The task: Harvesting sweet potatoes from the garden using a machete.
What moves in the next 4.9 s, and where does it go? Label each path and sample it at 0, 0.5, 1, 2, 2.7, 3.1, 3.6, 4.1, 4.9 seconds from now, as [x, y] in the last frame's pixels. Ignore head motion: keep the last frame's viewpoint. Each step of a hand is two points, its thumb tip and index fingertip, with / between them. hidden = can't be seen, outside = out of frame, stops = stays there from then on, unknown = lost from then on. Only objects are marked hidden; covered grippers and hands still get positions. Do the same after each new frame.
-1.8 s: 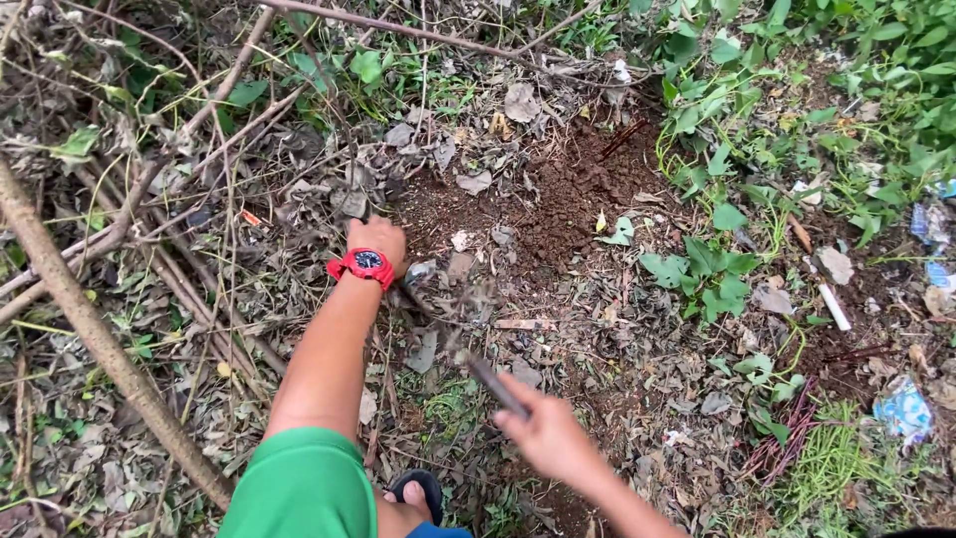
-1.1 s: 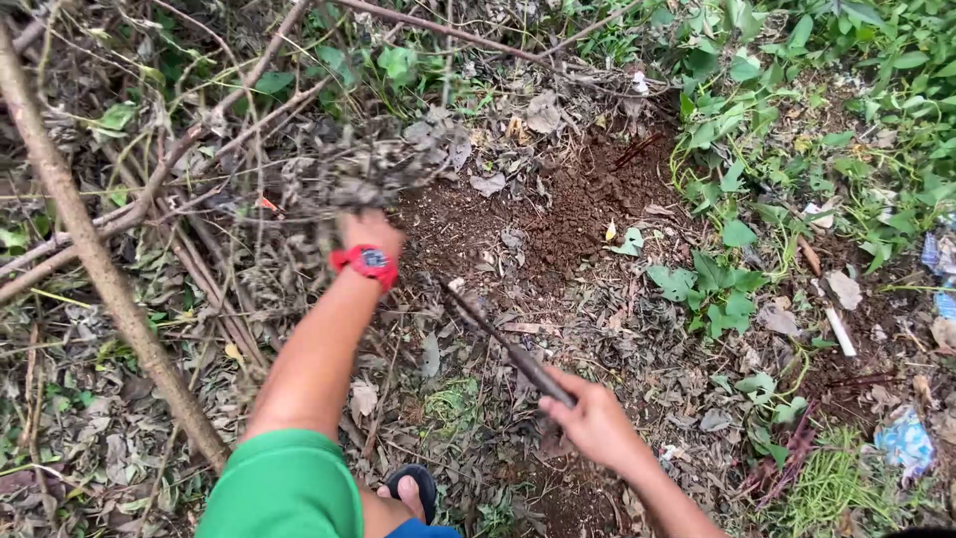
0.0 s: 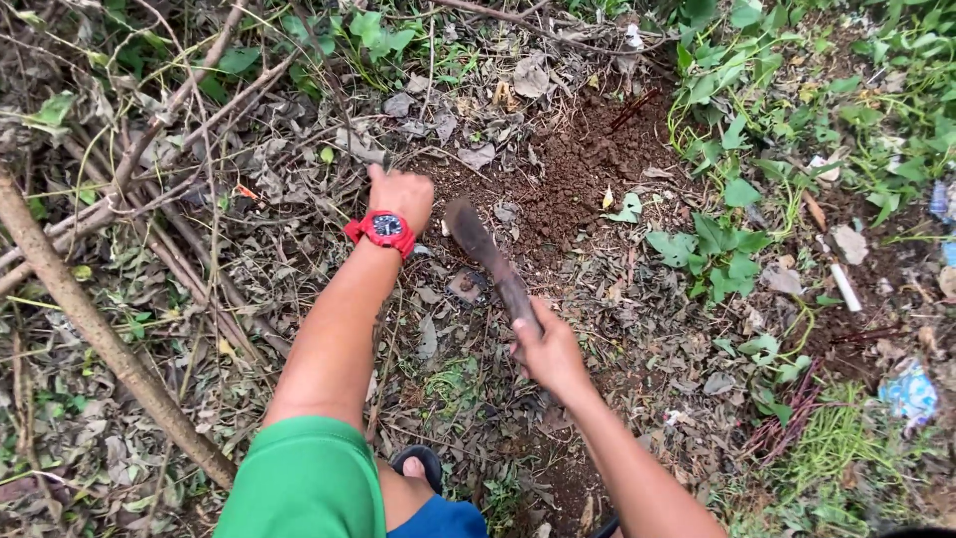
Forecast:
machete with dark handle: [494, 265] [499, 287] [605, 283] [571, 298] [514, 247] [522, 274] [652, 282] [546, 232] [575, 292]
left hand: [421, 202]/[412, 201] [401, 202]/[401, 184] [396, 185]/[401, 168] [387, 214]/[380, 174] [378, 210]/[377, 180] [373, 216]/[375, 180] [379, 220]/[383, 178] [431, 175]/[433, 148] [418, 196]/[413, 169]
right hand: [522, 321]/[521, 294] [526, 349]/[529, 313] [655, 360]/[664, 304] [630, 367]/[633, 313] [543, 275]/[541, 265] [573, 312]/[570, 278] [726, 351]/[718, 302] [586, 267]/[587, 242] [623, 354]/[626, 312]

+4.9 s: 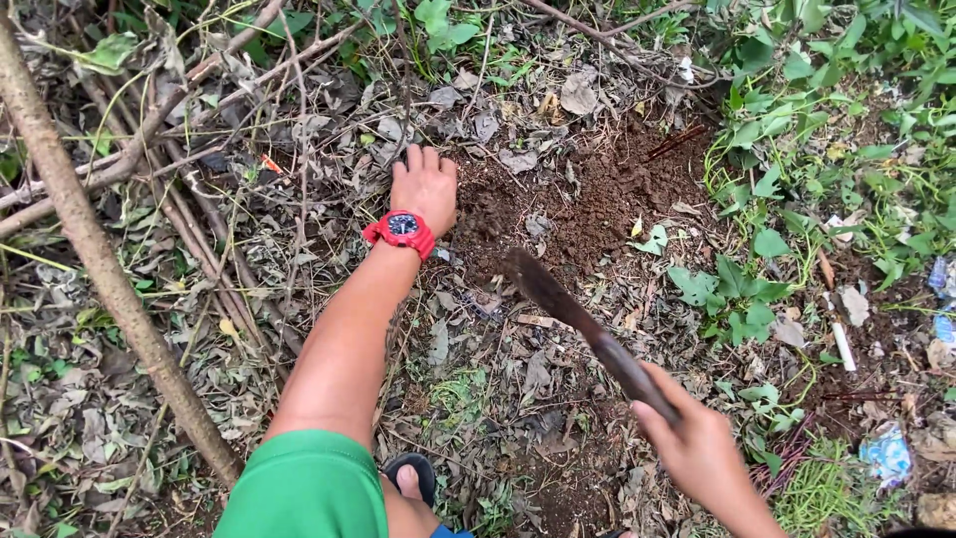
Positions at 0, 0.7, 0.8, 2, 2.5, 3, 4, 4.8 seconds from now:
machete with dark handle: [592, 332] [558, 294] [558, 295] [562, 288] [552, 300] [713, 353] [579, 308] [560, 267]
left hand: [441, 199]/[440, 170] [426, 202]/[425, 165] [426, 196]/[426, 164] [426, 204]/[414, 169] [436, 189]/[417, 163] [439, 194]/[415, 167] [450, 190]/[424, 161] [451, 186]/[432, 155]
right hand: [633, 406]/[641, 362] [598, 337]/[599, 306] [587, 340]/[588, 314] [598, 337]/[603, 302] [578, 354]/[582, 315] [795, 454]/[811, 394] [631, 362]/[635, 328] [608, 295]/[610, 289]

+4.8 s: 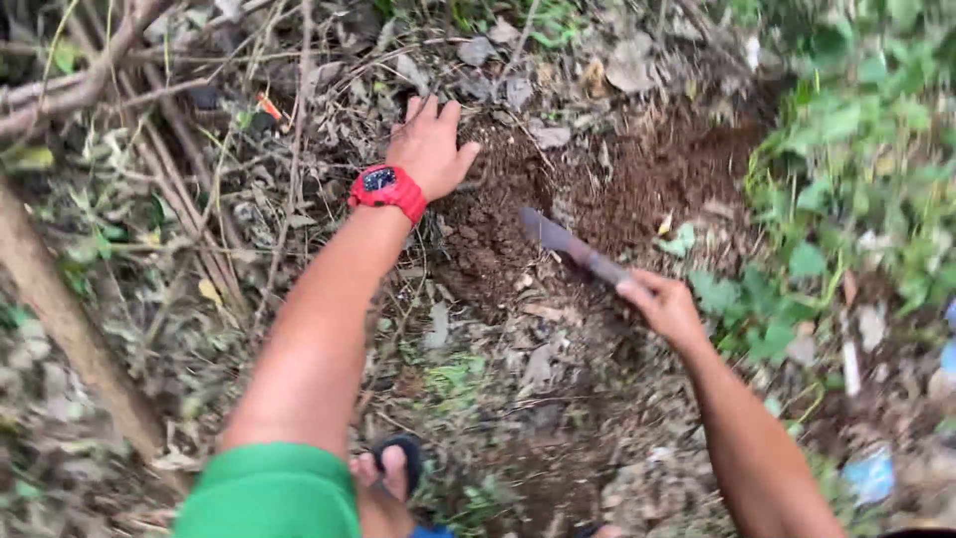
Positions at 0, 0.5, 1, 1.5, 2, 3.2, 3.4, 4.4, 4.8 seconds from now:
machete with dark handle: [580, 254] [577, 291] [718, 362] [590, 267] [585, 285] [603, 237] [578, 276] [517, 290] [492, 291]
left hand: [477, 155]/[459, 118] [476, 147]/[453, 117] [481, 148]/[457, 114] [486, 155]/[461, 125] [484, 137]/[463, 103] [503, 135]/[481, 100] [500, 124]/[476, 90] [495, 127]/[472, 97] [491, 125]/[469, 95]
right hand: [629, 289]/[629, 282] [606, 353]/[607, 301] [791, 483]/[809, 419] [630, 319]/[645, 291] [627, 338]/[635, 300] [632, 285]/[648, 261] [615, 328]/[622, 293] [553, 336]/[546, 302] [495, 358]/[515, 311]

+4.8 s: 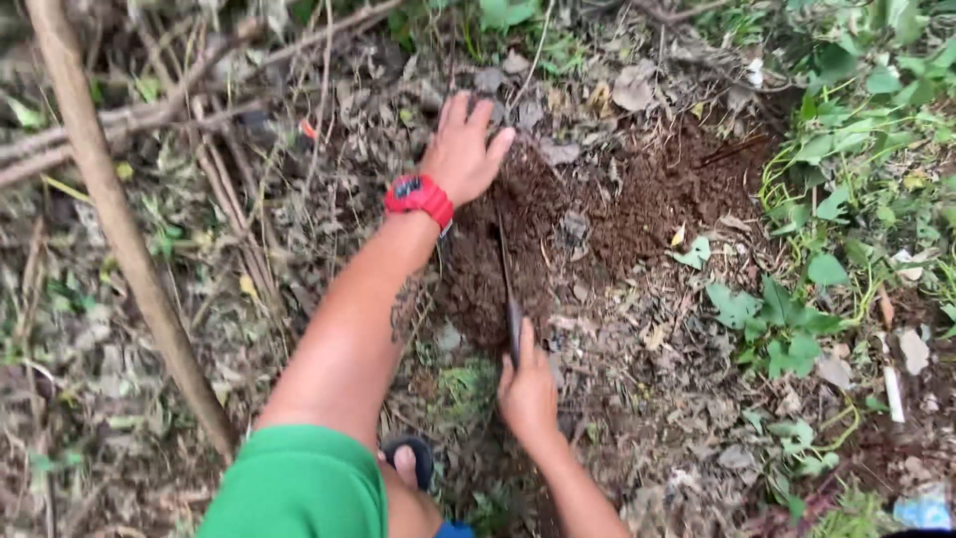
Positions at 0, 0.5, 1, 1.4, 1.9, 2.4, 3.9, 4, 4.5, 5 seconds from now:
machete with dark handle: [509, 291] [615, 328] [557, 246] [594, 246] [589, 291] [587, 259] [656, 411] [694, 449] [781, 471] [867, 492]
left hand: [503, 129]/[483, 101] [503, 124]/[483, 104] [495, 130]/[479, 109] [498, 138]/[478, 106] [504, 143]/[485, 115] [509, 153]/[493, 124] [626, 247]/[619, 240] [636, 253]/[629, 243] [711, 375]/[696, 359] [724, 439]/[715, 422]
right hand: [514, 358]/[532, 311] [634, 405]/[648, 365] [603, 296]/[601, 271] [629, 287]/[619, 268] [662, 325]/[664, 324] [616, 292]/[627, 277] [531, 366]/[557, 326] [547, 392]/[571, 346] [757, 525]/[753, 503] outside/[810, 532]

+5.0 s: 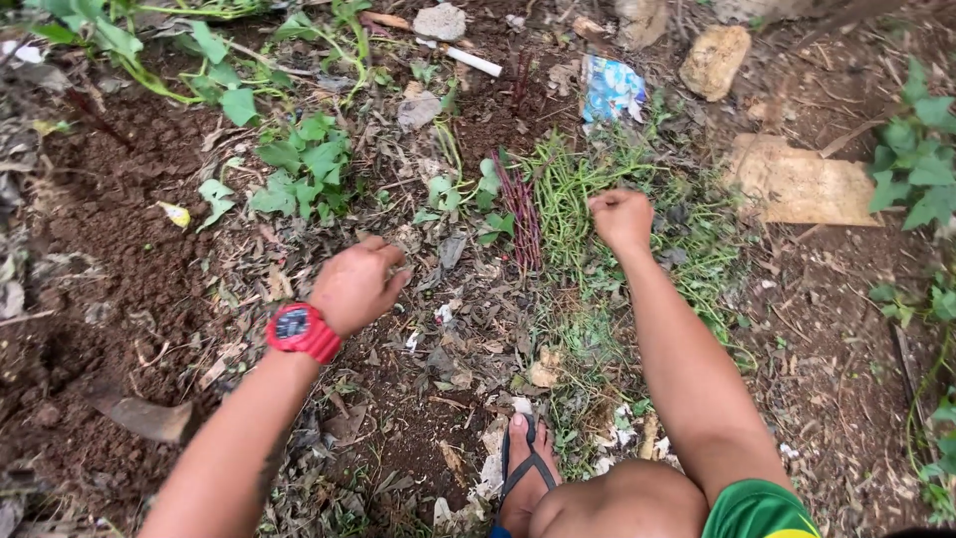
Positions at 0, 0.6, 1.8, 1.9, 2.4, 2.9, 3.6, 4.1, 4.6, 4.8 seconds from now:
bunch of purple sweet potato stem cuttings: hidden hidden [519, 214] [520, 207] [544, 191] [487, 208] [429, 225] [450, 210] [434, 230] [382, 256]
left hand: [408, 272]/[399, 265] [456, 307]/[451, 297] [409, 327]/[401, 322] [416, 325]/[410, 323] [434, 321]/[426, 316] [498, 235]/[490, 220] [445, 238]/[447, 237] [464, 224]/[464, 219] [441, 270]/[432, 268] [368, 290]/[358, 277]
right hand: [597, 204]/[593, 201] [580, 221]/[605, 211] [513, 204]/[518, 207] [517, 199]/[521, 204] [543, 182]/[536, 178] [489, 225]/[482, 219] [509, 221]/[516, 226] [517, 178]/[522, 185] [497, 192]/[499, 202] [496, 187]/[497, 198]

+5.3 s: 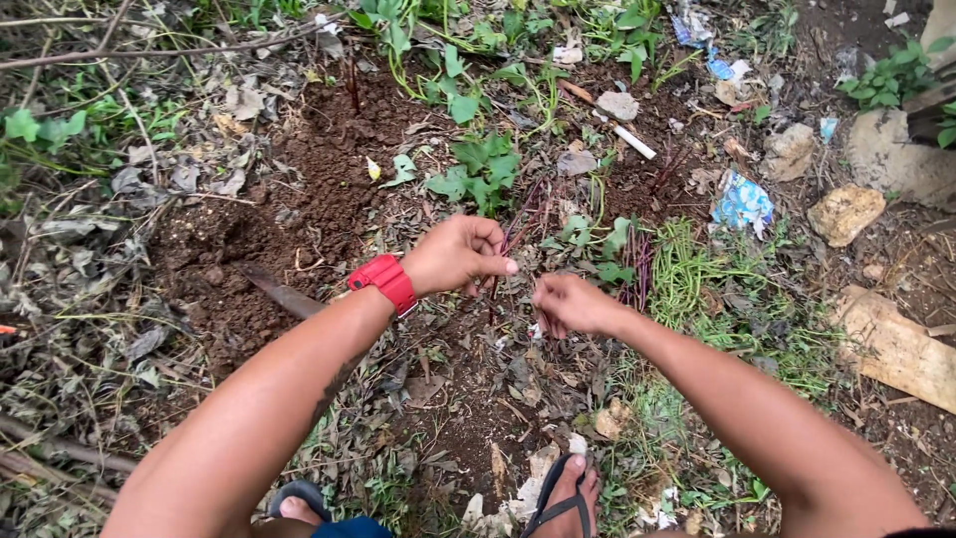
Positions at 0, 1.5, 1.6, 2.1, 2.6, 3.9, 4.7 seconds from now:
machete with dark handle: [287, 296] [287, 296] [287, 296] [287, 296] [287, 296] [360, 297] [306, 288]
bunch of purple sweet potato stem cuttings: [502, 251] [375, 180] [357, 176] [299, 175] [222, 178] [265, 225] [269, 222]
left hand: [513, 268]/[495, 265] [386, 201]/[389, 205] [368, 191]/[373, 201] [317, 180]/[316, 184] [245, 182]/[252, 192] [273, 233]/[276, 226] [271, 237]/[269, 233]
right hand: [531, 288]/[536, 306] [398, 175]/[398, 166] [398, 210]/[396, 198] [334, 238]/[329, 234] [280, 257]/[300, 214] [400, 330]/[384, 288] [365, 317]/[346, 285]

